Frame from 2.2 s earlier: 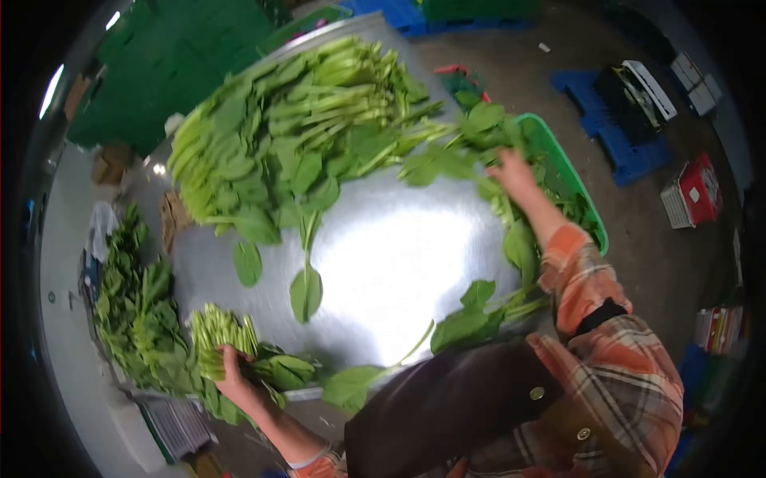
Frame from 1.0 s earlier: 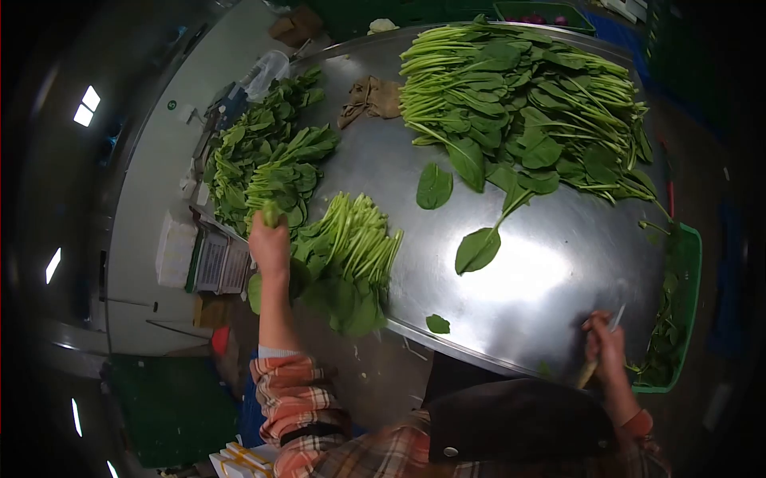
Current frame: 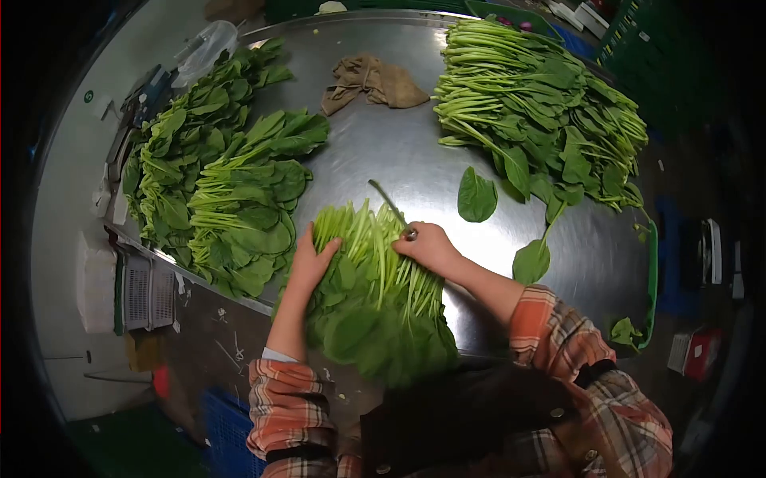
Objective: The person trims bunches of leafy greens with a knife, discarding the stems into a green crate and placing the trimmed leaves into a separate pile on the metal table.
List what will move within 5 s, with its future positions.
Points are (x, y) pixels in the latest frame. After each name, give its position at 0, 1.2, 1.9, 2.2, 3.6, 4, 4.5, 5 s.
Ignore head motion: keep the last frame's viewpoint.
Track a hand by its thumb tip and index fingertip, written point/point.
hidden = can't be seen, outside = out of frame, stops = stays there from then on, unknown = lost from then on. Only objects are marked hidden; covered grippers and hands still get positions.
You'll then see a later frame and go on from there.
curved knife: (395, 213) (430, 267) (252, 65) (265, 102) (657, 222) (643, 95) (655, 162) (673, 204)
bundle of trimmed greens: (377, 293) (377, 283) (267, 114) (269, 134) hidden hidden hidden hidden
armful of untrimmed greens: (595, 131) (595, 131) (595, 131) (595, 131) (595, 131) (604, 121) (628, 140) (633, 202)
left hand: (337, 240)/(309, 222) (360, 272)/(342, 238) (245, 120)/(233, 132) (251, 151)/(245, 160) (625, 132)/(624, 107) (613, 101)/(591, 82) (612, 187)/(612, 148) (574, 314)/(560, 307)
right hand: (395, 245)/(406, 243) (408, 282)/(410, 278) (251, 84)/(259, 80) (267, 114)/(267, 105) (657, 223)/(654, 217) (639, 106)/(635, 98) (654, 164)/(648, 158) (667, 211)/(662, 205)

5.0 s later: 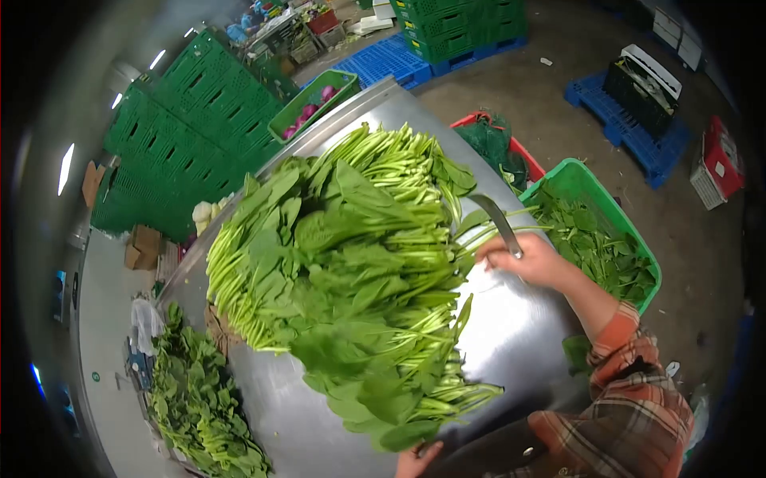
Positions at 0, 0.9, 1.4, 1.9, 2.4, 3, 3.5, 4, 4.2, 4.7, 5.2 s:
curved knife: (503, 227) (464, 421) (467, 305) (496, 408) (513, 404) (488, 371) (509, 417) (523, 380) (527, 389) (535, 409) (508, 357)
armful of untrimmed greens: (383, 353) (382, 393) (393, 379) stops
small bunch of leafy greens: hidden hidden hidden (486, 446) (479, 456) outside (481, 441) (427, 470) outside outside outside
left hand: (440, 445)/(433, 436) (408, 426)/(431, 416) (419, 416)/(437, 405) (488, 449)/(494, 437) (489, 458)/(482, 448) outside (490, 437)/(481, 430) (400, 470)/(394, 457) outside/(360, 473) outside (423, 467)/(426, 459)
right hand: (492, 260)/(481, 256) (480, 439)/(459, 433) (460, 323)/(463, 306) (504, 439)/(492, 428) (530, 412)/(523, 397) (490, 379)/(490, 366) (508, 431)/(499, 418) (527, 384)/(523, 374) (554, 359)/(552, 352) (542, 416)/(534, 403) (510, 365)/(509, 355)

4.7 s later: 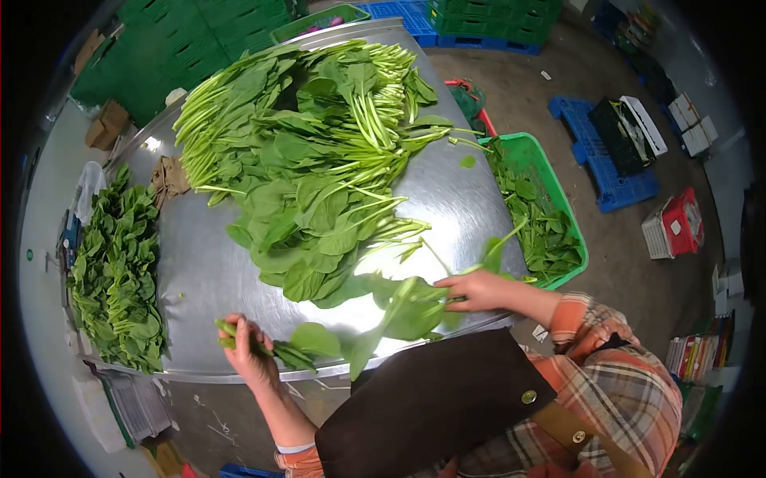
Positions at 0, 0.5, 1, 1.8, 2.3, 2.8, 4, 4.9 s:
curved knife: (448, 299) (429, 223) (414, 219) (456, 229) (414, 199) (386, 269) (398, 211) (381, 237)
small bunch of leafy greens: (273, 344) (321, 325) (387, 282) (355, 303) (361, 324) (363, 299) (370, 287) (316, 330)
left hand: (242, 319)/(237, 315) (325, 302)/(329, 298) (402, 284)/(392, 267) (368, 293)/(363, 276) (372, 302)/(367, 290) (380, 297)/(374, 290) (376, 290)/(366, 282) (325, 317)/(311, 300)
right hand: (455, 308)/(447, 293) (430, 232)/(430, 222) (410, 253)/(419, 259) (449, 248)/(451, 241) (415, 232)/(418, 237) (397, 284)/(386, 273) (392, 251)/(389, 252) (399, 248)/(397, 241)

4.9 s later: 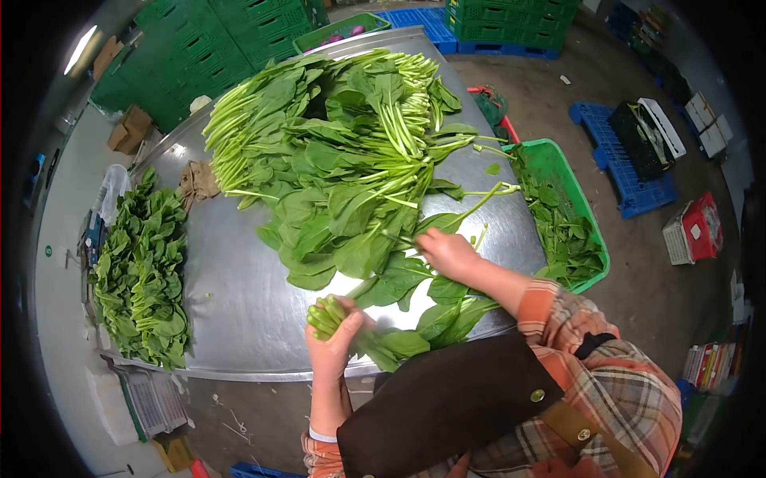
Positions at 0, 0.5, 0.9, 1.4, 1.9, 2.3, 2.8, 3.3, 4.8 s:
curved knife: (409, 241) (462, 231) (451, 228) (470, 181) (441, 195) (407, 212) (395, 257) (382, 246) (424, 203)
small bunch of leafy greens: (347, 327) (369, 312) (406, 288) (368, 309) (326, 335) (392, 294) (377, 296) (363, 291) (363, 314)
left hand: (357, 315)/(344, 299) (387, 300)/(379, 290) (429, 280)/(424, 273) (366, 298)/(357, 278) (315, 323)/(303, 307) (391, 288)/(388, 276) (393, 293)/(386, 285) (369, 287)/(363, 284) (379, 315)/(364, 288)
right hand: (427, 252)/(425, 246) (484, 248)/(477, 240) (460, 248)/(448, 227) (464, 203)/(467, 201) (417, 175)/(415, 161) (414, 248)/(422, 251) (417, 270)/(400, 256) (389, 276)/(400, 268) (422, 222)/(429, 223)

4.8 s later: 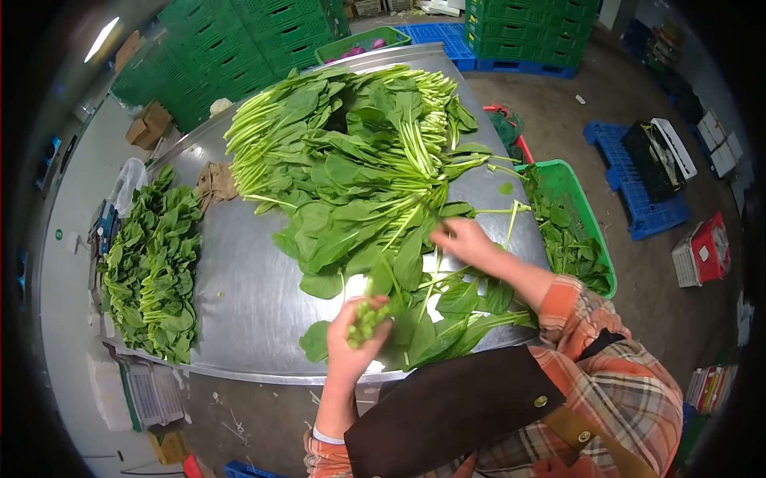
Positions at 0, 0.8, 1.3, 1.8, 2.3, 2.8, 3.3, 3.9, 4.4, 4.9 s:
curved knife: (438, 220) hidden hidden (384, 245) (458, 187) (457, 192) (397, 244) (385, 259) (415, 220) hidden
small bunch of leafy greens: (373, 323) (383, 346) (384, 343) (380, 304) (346, 334) (372, 322) (376, 289) (369, 300) (368, 303) (252, 355)
left hand: (389, 324)/(376, 297) (403, 354)/(402, 333) (402, 350)/(397, 329) (399, 312)/(388, 292) (347, 357)/(329, 334) (382, 325)/(369, 274) (393, 288)/(380, 268) (385, 295)/(371, 278) (373, 295)/(360, 277) (219, 351)/(219, 340)
right hand: (435, 238)/(442, 239) (429, 251)/(424, 243) (404, 214)/(417, 207) (397, 264)/(386, 252) (444, 210)/(450, 212) (436, 222)/(437, 209) (401, 275)/(403, 269) (410, 271)/(397, 258) (397, 258)/(402, 262) (396, 275)/(391, 251)

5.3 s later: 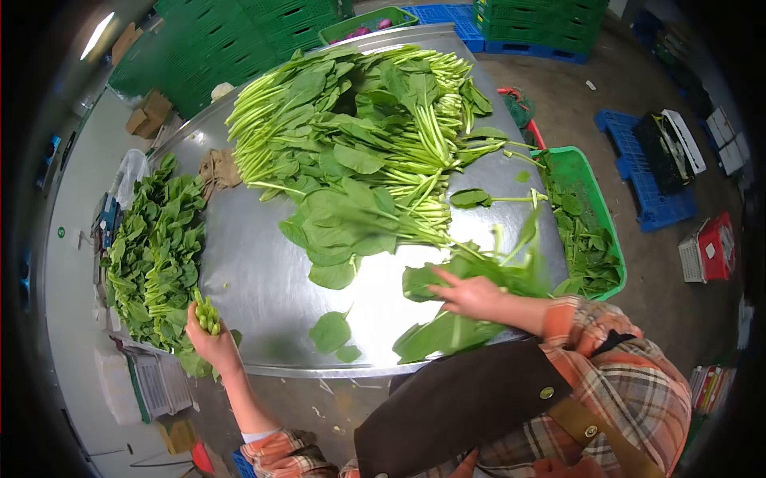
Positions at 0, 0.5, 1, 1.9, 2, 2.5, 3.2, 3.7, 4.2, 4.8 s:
curved knife: hidden hidden (473, 234) (478, 228) (479, 227) (482, 222) (474, 246) (457, 221) (443, 203) (524, 132)
small bunch of leafy greens: (209, 329) (239, 324) stops
few leafy green stalks: hidden hidden (434, 275) (417, 294) (390, 308) (445, 283) (436, 305) (429, 307) (389, 329) (408, 355)
loose leaf and stem scraps: (485, 275) (553, 221) (585, 262) stops
clump of long-stemmed greens: hidden hidden hidden hidden hidden hidden hidden hidden (403, 214) (443, 202)
left hand: (213, 319)/(193, 304) (272, 289)/(248, 285) (441, 289)/(440, 277) (420, 299)/(416, 293) (410, 301)/(405, 296) (447, 286)/(441, 273) (438, 283)/(437, 280) (436, 291)/(442, 287) (394, 298)/(397, 294) (431, 321)/(436, 311)
right hand: (447, 311)/(433, 290) (511, 234)/(512, 218) (469, 264)/(465, 260) (441, 218)/(451, 213) (438, 220)/(449, 212) (470, 267)/(463, 258) (461, 280)/(463, 275) (435, 218)/(438, 203) (441, 216)/(454, 218) (506, 163)/(509, 156)

